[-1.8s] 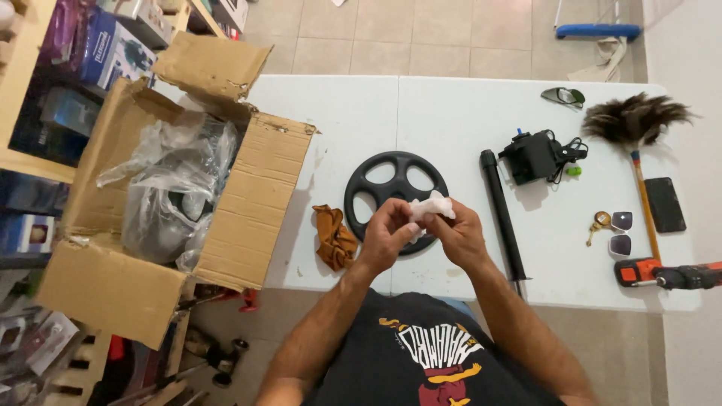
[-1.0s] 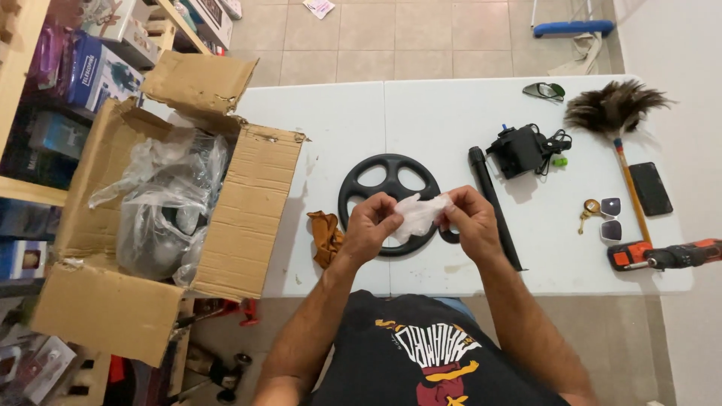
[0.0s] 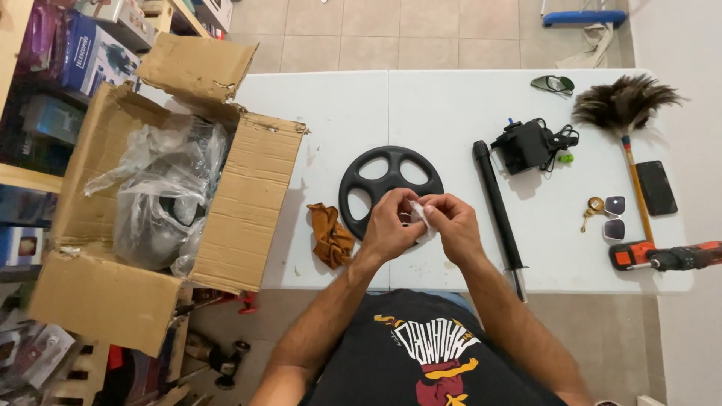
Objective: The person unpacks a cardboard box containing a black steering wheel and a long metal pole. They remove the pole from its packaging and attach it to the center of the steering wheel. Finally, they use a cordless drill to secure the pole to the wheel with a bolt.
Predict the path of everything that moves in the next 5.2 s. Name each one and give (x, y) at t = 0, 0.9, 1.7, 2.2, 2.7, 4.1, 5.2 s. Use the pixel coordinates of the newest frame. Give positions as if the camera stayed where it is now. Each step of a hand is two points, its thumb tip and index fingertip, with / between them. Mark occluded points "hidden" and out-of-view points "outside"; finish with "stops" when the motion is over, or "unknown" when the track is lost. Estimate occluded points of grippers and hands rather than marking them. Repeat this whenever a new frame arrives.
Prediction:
small clear plastic bag: (420, 214) (420, 220) (489, 203) (490, 187) (483, 191) (474, 187) (473, 183)
left hand: (426, 219)/(416, 202) (398, 214)/(401, 216) (474, 190)/(471, 191) (472, 182)/(469, 182) (467, 206)/(472, 197) (460, 209)/(465, 199) (464, 216)/(464, 204)
right hand: (421, 208)/(420, 207) (443, 216)/(443, 207) (510, 207)/(519, 193) (472, 208)/(481, 196) (485, 213)/(479, 212) (476, 198)/(474, 197) (469, 196)/(471, 196)

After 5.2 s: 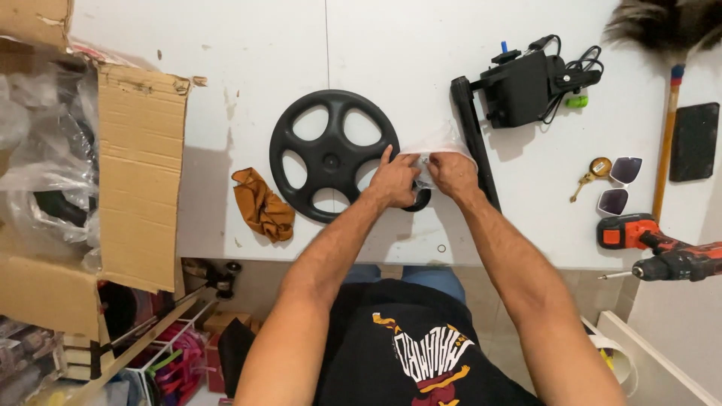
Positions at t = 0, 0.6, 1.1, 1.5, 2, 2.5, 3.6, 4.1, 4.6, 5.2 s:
small clear plastic bag: (433, 147) (445, 168) (443, 143) (443, 142) (440, 155) (438, 169) (439, 153) (438, 159) (450, 153) (438, 158)
left hand: (414, 195)/(419, 174) (421, 170)/(422, 169) (411, 161)/(418, 159) (416, 167)/(423, 163) (419, 168)/(425, 161) (414, 153)/(421, 166) (421, 171)/(428, 160) (424, 163)/(428, 151) (424, 155)/(434, 167) (427, 173)/(429, 175)
right hand: (428, 162)/(431, 160) (430, 170)/(428, 165) (431, 157)/(434, 157) (431, 157)/(434, 157) (435, 160)/(438, 155) (459, 161)/(457, 153) (446, 161)/(446, 155) (445, 154)/(443, 154) (442, 162)/(438, 162) (455, 160)/(454, 142)

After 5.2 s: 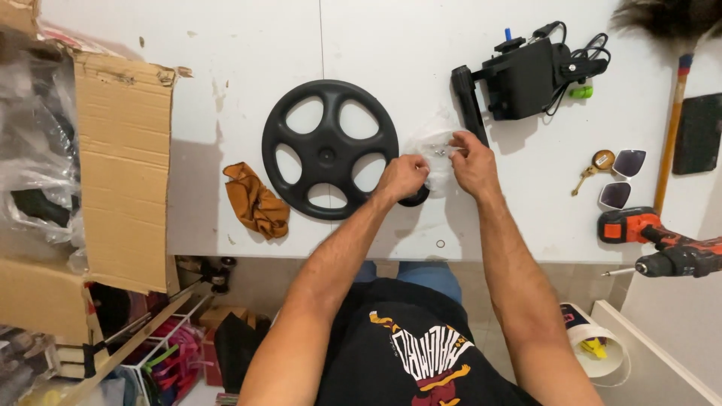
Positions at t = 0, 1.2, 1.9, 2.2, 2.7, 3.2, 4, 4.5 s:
small clear plastic bag: (438, 152) (445, 160) (439, 145) (439, 150) (442, 151) (440, 130) (443, 137) (442, 130)
left hand: (426, 168)/(428, 169) (419, 150)/(419, 165) (425, 168)/(430, 150) (425, 170)/(429, 151) (428, 168)/(430, 146) (425, 170)/(433, 141) stops
right hand: (456, 155)/(454, 135) (469, 152)/(469, 145) (445, 155)/(445, 151) (447, 152)/(444, 153) (451, 157)/(449, 158) (437, 146)/(441, 141) (451, 144)/(447, 145) (457, 140)/(457, 133)

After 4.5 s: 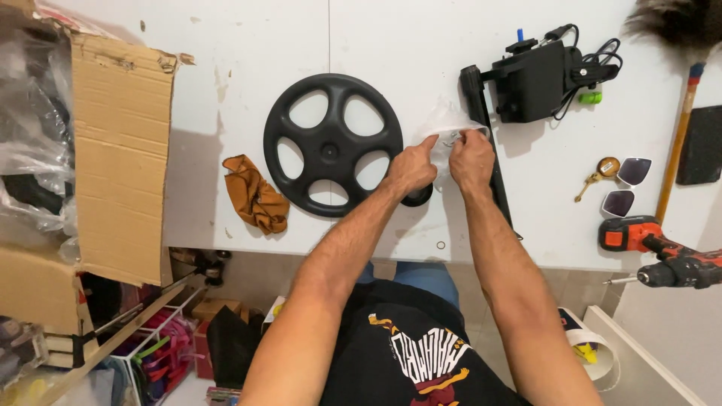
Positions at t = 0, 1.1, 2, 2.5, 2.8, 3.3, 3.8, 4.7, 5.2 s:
small clear plastic bag: (447, 131) (452, 149) stops
long black metal pole: (490, 149) (490, 149) (498, 169) (387, 175) (350, 171) (330, 162) (330, 219) (262, 290) (274, 287)
black ribbed pole collar: (472, 78) (472, 78) (489, 37) (351, 53) (325, 57) (290, 29) (369, 91) (354, 231) (370, 231)
left hand: (430, 166)/(437, 136) (427, 166)/(432, 183) (412, 203)/(409, 209) (396, 164)/(386, 181) (349, 156)/(346, 180) (333, 164)/(337, 181) (339, 255)/(331, 248) (231, 328)/(212, 312) (241, 327)/(226, 306)
right hand: (462, 141)/(462, 134) (466, 189)/(474, 185) (492, 251)/(486, 240) (410, 231)/(398, 231) (398, 257)/(362, 234) (363, 283)/(371, 249) (321, 321)/(319, 278) (357, 244)/(358, 215) (371, 247)/(372, 217)

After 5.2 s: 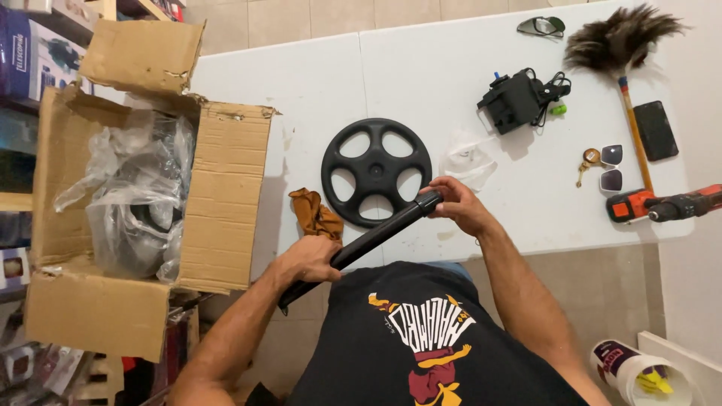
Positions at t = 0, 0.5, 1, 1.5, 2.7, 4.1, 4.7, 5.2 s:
long black metal pole: (363, 247) (367, 249) (368, 248) (369, 248) (417, 202) (419, 224) (417, 230) (409, 227)
black ribbed pole collar: (429, 201) (434, 204) (452, 201) (455, 232) (477, 215) (490, 219) (495, 214) (494, 207)
left hand: (342, 280)/(325, 268) (340, 278)/(326, 268) (340, 278)/(327, 268) (340, 279)/(328, 269) (367, 222)/(384, 243) (351, 252)/(347, 261) (350, 264)/(343, 273) (339, 268)/(330, 277)
right hand: (434, 207)/(430, 186) (433, 213)/(429, 189) (444, 206)/(443, 189) (439, 213)/(438, 212) (480, 186)/(474, 191) (499, 190)/(484, 188) (503, 188)/(491, 187) (495, 181)/(493, 186)

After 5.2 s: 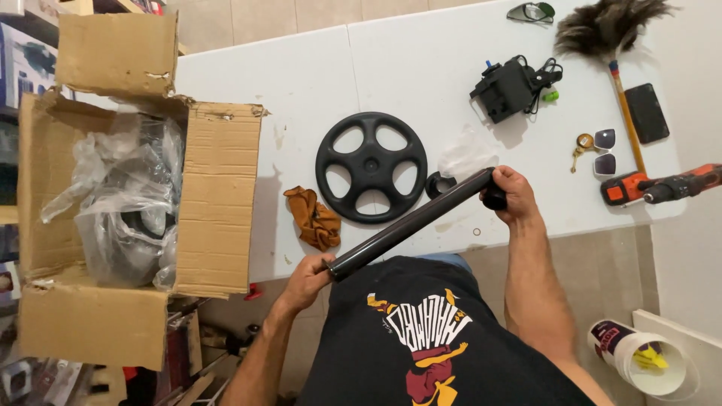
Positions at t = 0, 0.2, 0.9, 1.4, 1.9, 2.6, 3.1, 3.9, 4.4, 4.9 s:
long black metal pole: (411, 223) (408, 230) (403, 245) (403, 255) (366, 243) (330, 226) (389, 227) (353, 242) (346, 222) (341, 234)
black ribbed pole collar: (494, 198) (499, 205) (506, 229) (499, 238) (464, 217) (442, 197) (484, 188) (450, 193) (444, 154) (454, 166)
left hand: (343, 268)/(334, 278) (336, 273)/(328, 282) (320, 275)/(315, 281) (326, 285)/(314, 291) (285, 282)/(279, 291) (247, 263)/(238, 272) (318, 282)/(308, 292) (296, 291)/(290, 312) (274, 279)/(294, 292) (267, 291)/(259, 310)
right hand: (494, 172)/(492, 177) (490, 176)/(485, 183) (489, 209)/(482, 215) (485, 217)/(486, 223) (446, 201)/(451, 206) (424, 182)/(430, 181) (467, 163)/(469, 172) (431, 173)/(433, 183) (420, 136)/(426, 141) (428, 147)/(437, 154)

